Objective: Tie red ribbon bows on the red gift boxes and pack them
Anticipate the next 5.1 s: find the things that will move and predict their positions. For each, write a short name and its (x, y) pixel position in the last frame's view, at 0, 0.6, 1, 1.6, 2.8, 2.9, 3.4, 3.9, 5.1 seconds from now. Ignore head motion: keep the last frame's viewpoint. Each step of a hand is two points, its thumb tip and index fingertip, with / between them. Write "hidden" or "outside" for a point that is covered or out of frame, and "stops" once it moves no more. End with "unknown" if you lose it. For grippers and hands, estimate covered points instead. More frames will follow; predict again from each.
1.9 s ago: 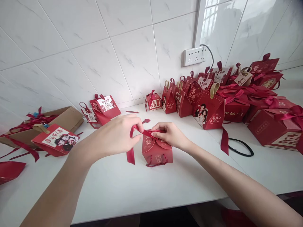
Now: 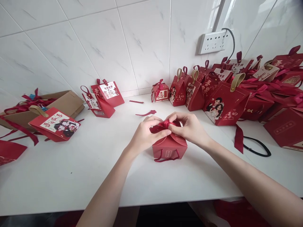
left hand: (170, 130)/(168, 130) (166, 125)/(168, 132) (163, 123)/(163, 134) (163, 123)/(162, 131) (161, 119)/(159, 128) (160, 118)/(159, 128) (165, 123)/(160, 128) (161, 121)/(159, 130) (169, 128)/(163, 126)

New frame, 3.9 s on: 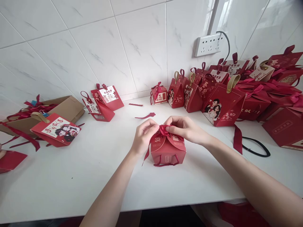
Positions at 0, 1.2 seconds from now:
left hand: (159, 124)/(157, 132) (166, 130)/(161, 128)

